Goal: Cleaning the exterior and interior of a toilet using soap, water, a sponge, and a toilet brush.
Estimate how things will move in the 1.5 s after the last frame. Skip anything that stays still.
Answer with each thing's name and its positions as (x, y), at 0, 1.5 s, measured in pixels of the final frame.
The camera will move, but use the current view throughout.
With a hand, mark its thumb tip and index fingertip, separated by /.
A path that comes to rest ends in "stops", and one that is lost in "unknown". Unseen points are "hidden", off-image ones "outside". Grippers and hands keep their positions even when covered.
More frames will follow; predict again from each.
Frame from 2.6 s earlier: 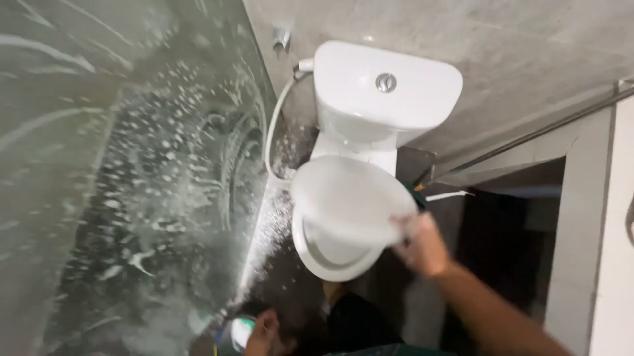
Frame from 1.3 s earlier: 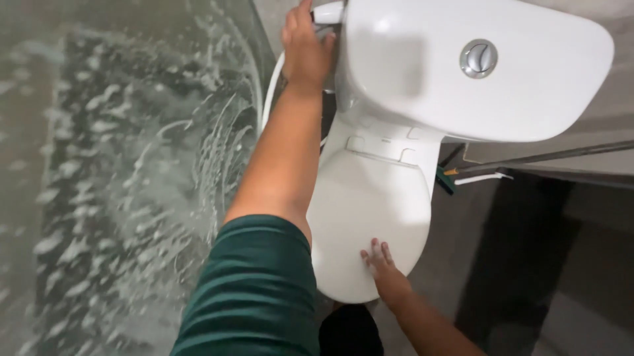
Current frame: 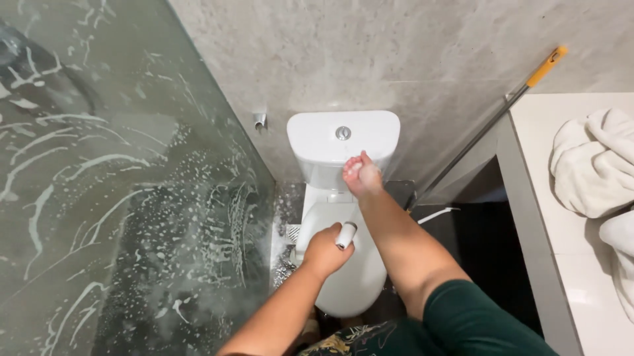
white bidet sprayer with hose: (346, 235) (334, 257)
left hand: (350, 241)/(342, 237) (352, 244)/(335, 223)
right hand: (365, 152)/(359, 158) (337, 268)/(333, 243)

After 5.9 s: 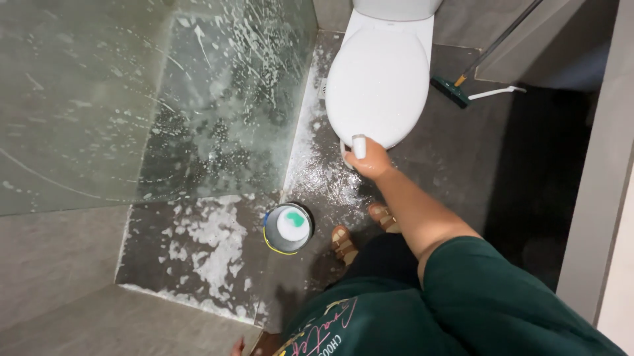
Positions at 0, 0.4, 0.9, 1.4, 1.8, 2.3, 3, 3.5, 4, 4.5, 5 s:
white bidet sprayer with hose: (359, 147) (365, 171) (380, 162) (370, 157) (364, 164) (343, 168) (299, 139) (320, 66) (353, 59) (303, 78) (274, 57)
left hand: (260, 350)/(245, 336) (350, 198)/(335, 175) (371, 188)/(363, 172) (364, 183)/(360, 183) (357, 189)/(354, 189) (349, 197)/(343, 192) (315, 158)/(319, 153) (335, 103)/(329, 93) (366, 97)/(356, 108) (332, 113)/(335, 123) (306, 95)/(307, 98)
right hand: (345, 154)/(351, 143) (348, 172)/(357, 167) (360, 168)/(366, 168) (353, 168)/(359, 173) (348, 181)/(355, 185) (334, 184)/(342, 182) (303, 158)/(309, 145) (334, 101)/(335, 95) (365, 79)/(361, 90) (315, 99)/(323, 107) (296, 89)/(297, 80)

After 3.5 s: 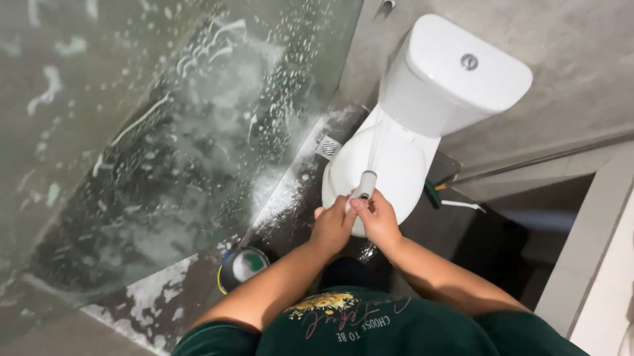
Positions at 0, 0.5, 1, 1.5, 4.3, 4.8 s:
white bidet sprayer with hose: (367, 185) (386, 186) (338, 180) (333, 163) outside outside
left hand: (356, 207)/(350, 195) (375, 207)/(362, 210) (339, 205)/(335, 212) (330, 188)/(326, 188) unknown
right hand: (354, 203)/(353, 197) (379, 193)/(371, 199) (332, 191)/(335, 199) (326, 182)/(328, 175) outside (346, 13)/outside

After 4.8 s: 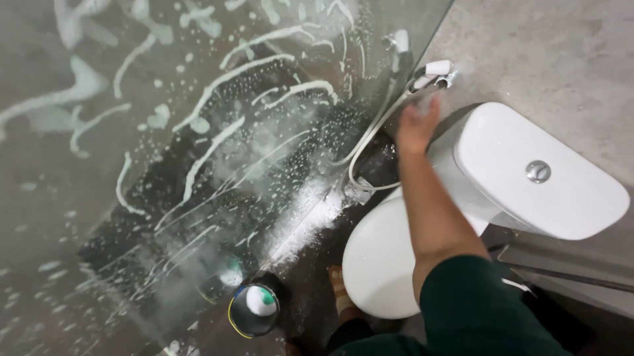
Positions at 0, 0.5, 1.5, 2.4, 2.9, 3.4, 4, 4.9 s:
gray bucket with yellow handle: (255, 309) (255, 309) (255, 309) (243, 315) outside outside outside (462, 327)
green sponge: (266, 297) (266, 297) (266, 297) (266, 297) (266, 297) (321, 333) (343, 302) (372, 259)
right hand: (406, 108)/(436, 95) (305, 296)/(314, 307) outside/(296, 349) (269, 324)/(266, 322) outside outside outside (405, 305)/(412, 281)

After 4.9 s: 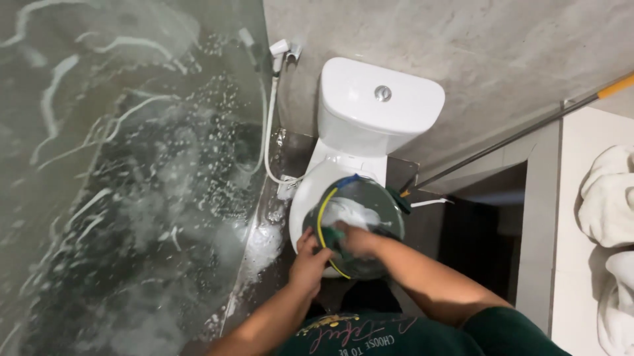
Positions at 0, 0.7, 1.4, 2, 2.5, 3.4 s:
gray bucket with yellow handle: (359, 226) (369, 152) (356, 149) (347, 162) (366, 161) (373, 180)
green sponge: (333, 237) (324, 160) (316, 84) (307, 104) (399, 106) (359, 92)
left hand: (333, 253)/(330, 244) (335, 220)/(335, 215) (335, 219)/(332, 210) (328, 228)/(327, 226) (335, 224)/(337, 221) (338, 238)/(337, 231)
right hand: (338, 241)/(338, 225) (375, 91)/(368, 77) (342, 78)/(328, 65) (334, 85)/(320, 78) (404, 111)/(401, 91) (390, 84)/(383, 72)

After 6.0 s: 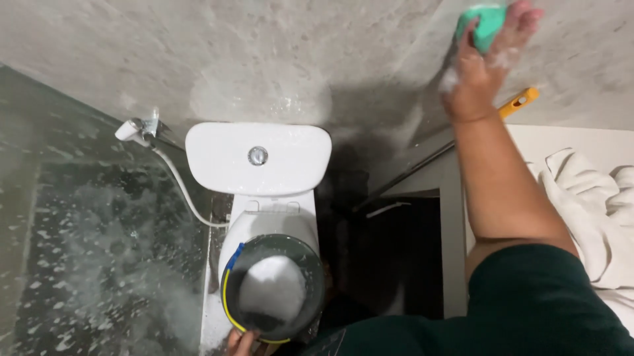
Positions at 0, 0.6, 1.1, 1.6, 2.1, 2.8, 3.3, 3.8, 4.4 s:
gray bucket with yellow handle: (273, 288) (333, 272) (324, 260) (300, 262) (284, 279) (271, 302) (245, 334) (222, 310) (210, 305)
green sponge: (482, 26) (312, 244) (371, 161) (390, 104) (358, 134) (301, 222) (249, 213) (188, 201) hidden
left hand: (256, 332)/(256, 318) (306, 303)/(306, 293) (300, 295)/(301, 284) (278, 300)/(276, 277) (270, 318)/(264, 297) (257, 346)/(250, 333) outside outside/(221, 348) (235, 346)/(218, 338)
right hand: (441, 62)/(440, 43) (319, 249)/(316, 243) (387, 162)/(386, 164) (382, 124)/(380, 117) (369, 142)/(364, 135) (307, 228)/(306, 225) (258, 342)/(252, 322) (206, 207)/(184, 203) (238, 208)/(237, 197)

